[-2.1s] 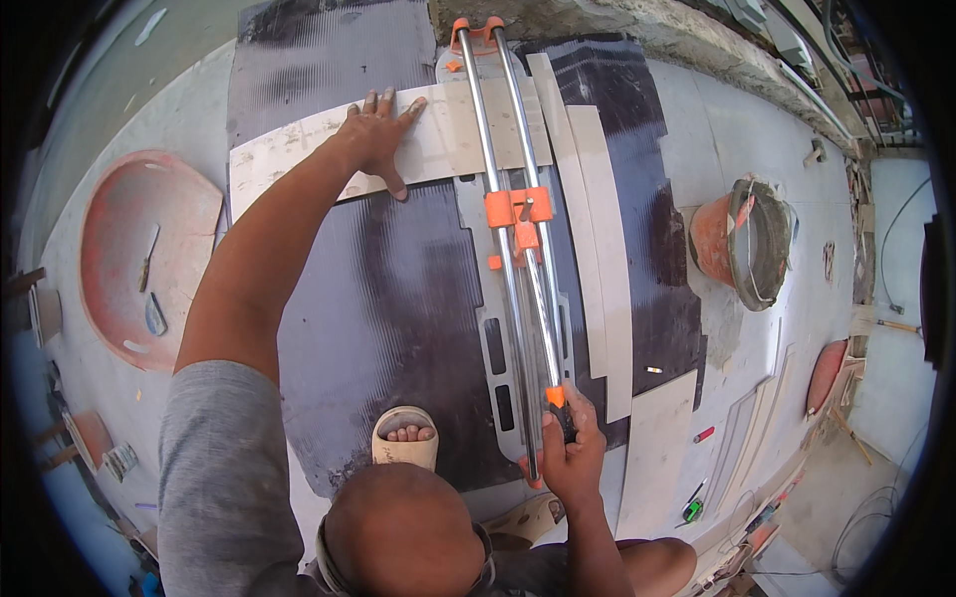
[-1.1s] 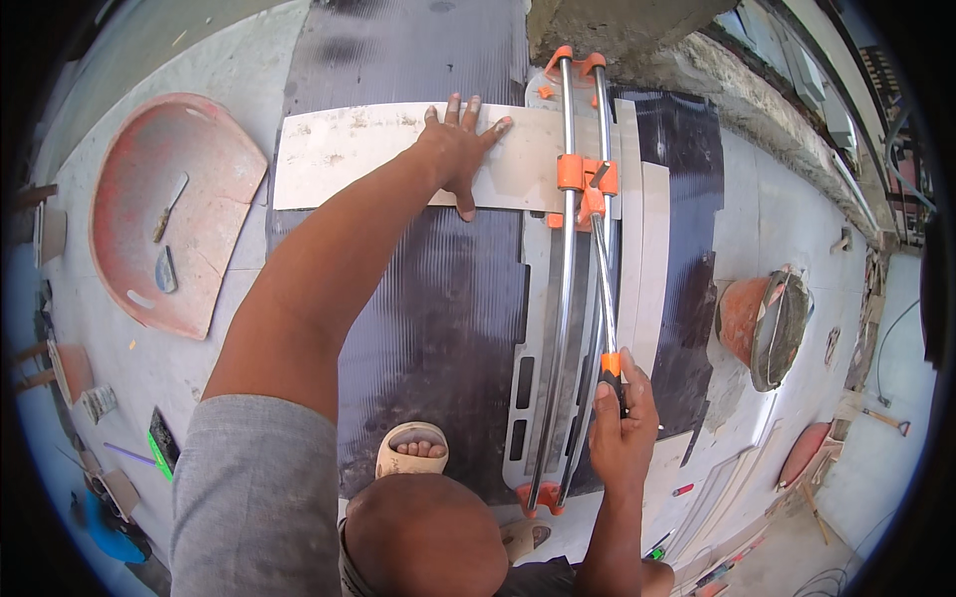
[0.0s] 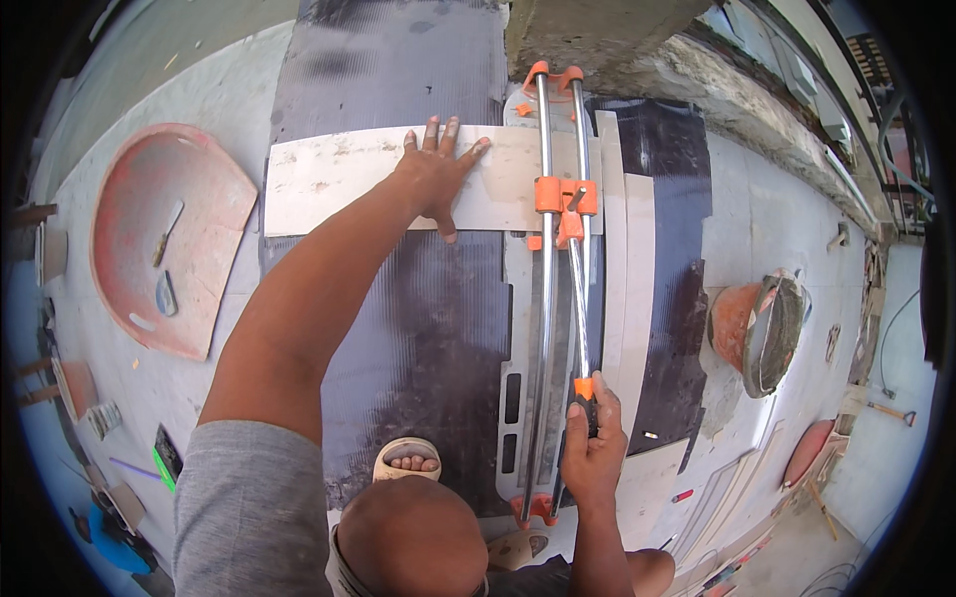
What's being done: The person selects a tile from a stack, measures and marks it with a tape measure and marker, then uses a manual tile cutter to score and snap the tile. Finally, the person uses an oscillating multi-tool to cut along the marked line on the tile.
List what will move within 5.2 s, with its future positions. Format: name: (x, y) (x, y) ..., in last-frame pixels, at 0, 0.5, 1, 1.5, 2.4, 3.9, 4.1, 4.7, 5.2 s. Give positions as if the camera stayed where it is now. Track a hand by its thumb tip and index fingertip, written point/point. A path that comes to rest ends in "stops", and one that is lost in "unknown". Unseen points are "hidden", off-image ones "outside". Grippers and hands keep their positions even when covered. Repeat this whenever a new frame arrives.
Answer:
large beige ceramic tile: (438, 176) (452, 170) (447, 167) (434, 172) (450, 175) (454, 215) (454, 215) (454, 215) (433, 175)
orange and black sliding handle of the manual tile cutter: (580, 310) (584, 305) (595, 186) (584, 175) (587, 183) (567, 219) (572, 211) (577, 195) (581, 191)
right hand: (579, 408)/(596, 379) (568, 408)/(588, 379) (586, 281)/(603, 257) (580, 261)/(597, 239) (571, 267)/(587, 243) (557, 248)/(553, 255) (557, 255)/(556, 263) (561, 232)/(566, 246) (566, 227)/(559, 251)

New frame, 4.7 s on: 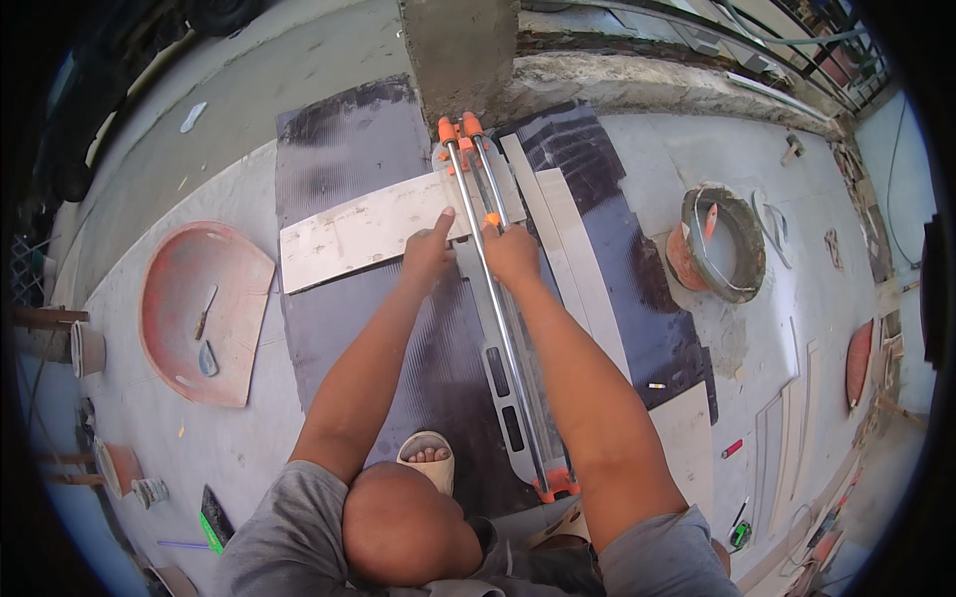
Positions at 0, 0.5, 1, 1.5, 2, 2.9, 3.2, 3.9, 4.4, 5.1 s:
left hand: (451, 211)/(444, 238) (366, 255)/(375, 264) (373, 261)/(384, 267) (513, 221)/(510, 241) (507, 236)/(501, 249) (426, 257)/(388, 274) (359, 361)/(306, 326) (412, 272)/(398, 195) (419, 268)/(413, 188) (423, 262)/(411, 191)
right hand: (487, 226)/(502, 240) (486, 219)/(494, 242) (491, 225)/(500, 249) (492, 238)/(496, 259) (491, 240)/(497, 256) (648, 229)/(636, 228) (842, 179)/(813, 155) (547, 263)/(541, 271) (490, 233)/(493, 243) (493, 239)/(503, 255)

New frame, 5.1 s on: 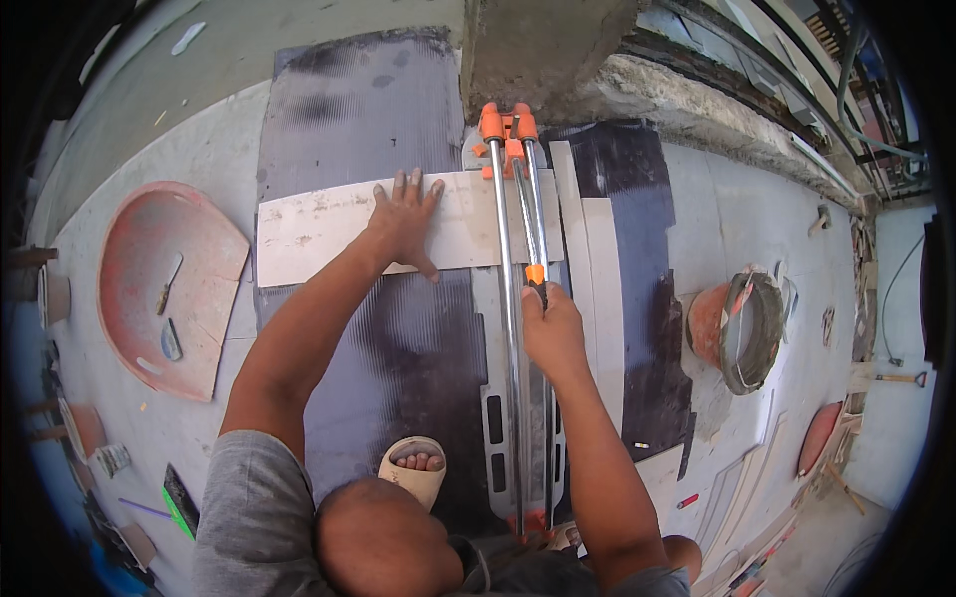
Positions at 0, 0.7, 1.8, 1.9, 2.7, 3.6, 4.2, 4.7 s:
orange and black sliding handle of the manual tile cutter: (527, 221) (525, 224) (484, 234) (484, 234) (484, 234) (518, 215) (534, 216) (531, 213)
narrow beige tile strip: (575, 254) (575, 254) (575, 254) (575, 254) (564, 274) (609, 294) stops
wider beige tile strip: (606, 321) (606, 321) (615, 324) (616, 324) (629, 341) stops
left hand: (432, 275)/(433, 183) (550, 277)/(539, 281) (442, 321)/(414, 312) (442, 330)/(412, 316) (431, 339)/(414, 319) (459, 328)/(435, 304) (485, 250)/(463, 258) (277, 249)/(263, 271)
right hand: (529, 285)/(532, 300) (523, 290)/(530, 301) (579, 299)/(585, 292) (577, 293)/(582, 284) (558, 195)/(544, 178) (517, 299)/(538, 275) (531, 276)/(534, 287) (528, 276)/(538, 287)

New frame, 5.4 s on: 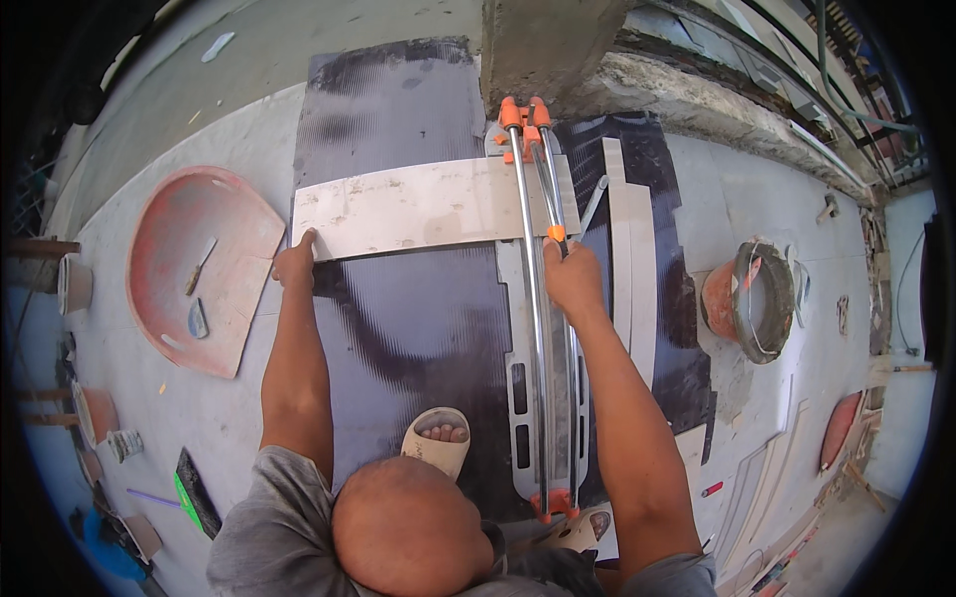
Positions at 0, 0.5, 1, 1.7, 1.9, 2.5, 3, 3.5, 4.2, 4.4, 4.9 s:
large beige ceramic tile: (433, 206) (434, 205) (434, 205) (434, 205) (434, 205) (434, 207) (434, 212) (379, 243) (365, 324) (375, 335) (354, 256)
orange and black sliding handle of the manual tile cutter: (547, 191) (549, 192) (541, 193) (540, 194) (538, 195) (546, 188) (561, 243) (566, 360) (567, 362) (569, 361) (560, 359)
left hand: (313, 233)/(290, 260) (306, 237)/(296, 262) (532, 221)/(500, 253) (572, 251)/(552, 260) (568, 251)/(550, 261) (492, 200)/(450, 180) (484, 198)/(447, 169) (395, 232)/(354, 214) (340, 358)/(334, 356) (355, 373)/(349, 377) (325, 257)/(302, 257)
right hand: (548, 240)/(558, 257) (551, 244)/(561, 262) (546, 259)/(573, 261) (539, 265)/(556, 263) (537, 266)/(557, 264) (545, 254)/(568, 242) (569, 322)/(592, 309) (563, 451)/(586, 435) (550, 443)/(576, 425) (553, 443)/(579, 425) (546, 442)/(573, 420)

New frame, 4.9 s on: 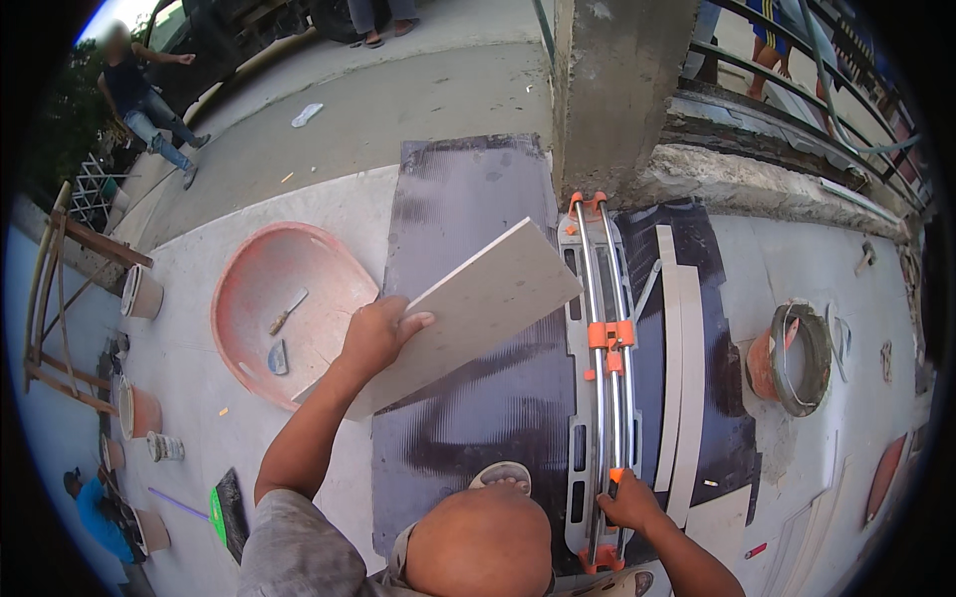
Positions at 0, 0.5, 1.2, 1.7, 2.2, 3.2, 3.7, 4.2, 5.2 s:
large beige ceramic tile: (448, 321) (461, 343) (543, 380) (539, 377) (562, 380) (576, 379) (572, 388) (582, 396) (587, 388)
orange and black sliding handle of the manual tile cutter: (617, 424) (616, 419) (626, 406) (625, 405) (625, 405) (623, 408) (624, 412) (624, 407) (617, 412)
left hand: (425, 318)/(402, 316) (438, 280)/(435, 291) (513, 310)/(511, 329) (511, 309)/(507, 326) (530, 314)/(530, 331) (550, 318)/(537, 336) (556, 329)/(534, 347) (559, 319)/(538, 336) (554, 347)/(533, 356)
right hand: (599, 498)/(625, 480) (602, 493)/(620, 478) (618, 478)/(621, 471) (619, 478)/(621, 471) (618, 475)/(619, 470) (613, 479)/(617, 474) (617, 481)/(621, 481) (617, 478)/(619, 478) (626, 483)/(618, 482)

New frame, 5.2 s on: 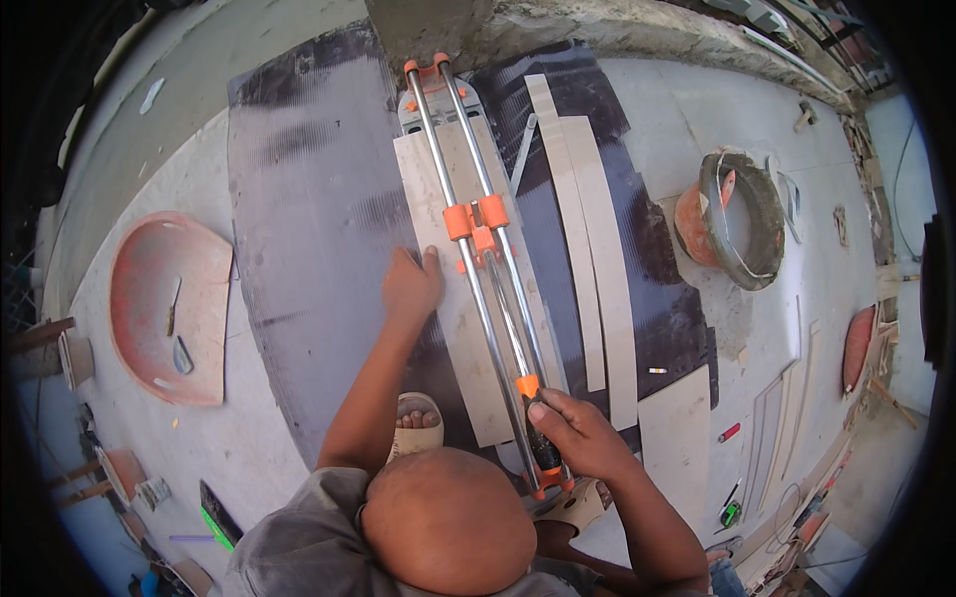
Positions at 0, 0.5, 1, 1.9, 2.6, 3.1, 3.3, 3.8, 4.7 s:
large beige ceramic tile: (481, 284) (479, 284) (483, 284) (485, 271) (482, 270) (480, 272) (480, 271) (478, 275) (488, 259)
orange and black sliding handle of the manual tile cutter: (508, 316) (515, 317) (513, 318) (509, 311) (508, 307) (508, 307) (509, 306) (507, 308) (473, 192)
left hand: (426, 247)/(410, 261) (438, 275)/(433, 295) (449, 303)/(446, 322) (449, 288)/(454, 307) (432, 230)/(427, 248) (428, 227)/(426, 245) (427, 228)/(424, 245) (431, 224)/(423, 243) (443, 231)/(436, 249)
right hand: (537, 408)/(534, 400) (547, 335)/(552, 344) (552, 392)/(533, 408) (530, 393)/(520, 403) (532, 390)/(522, 398) (531, 390)/(523, 402) (533, 390)/(523, 398) (525, 400)/(522, 397) (511, 248)/(502, 264)

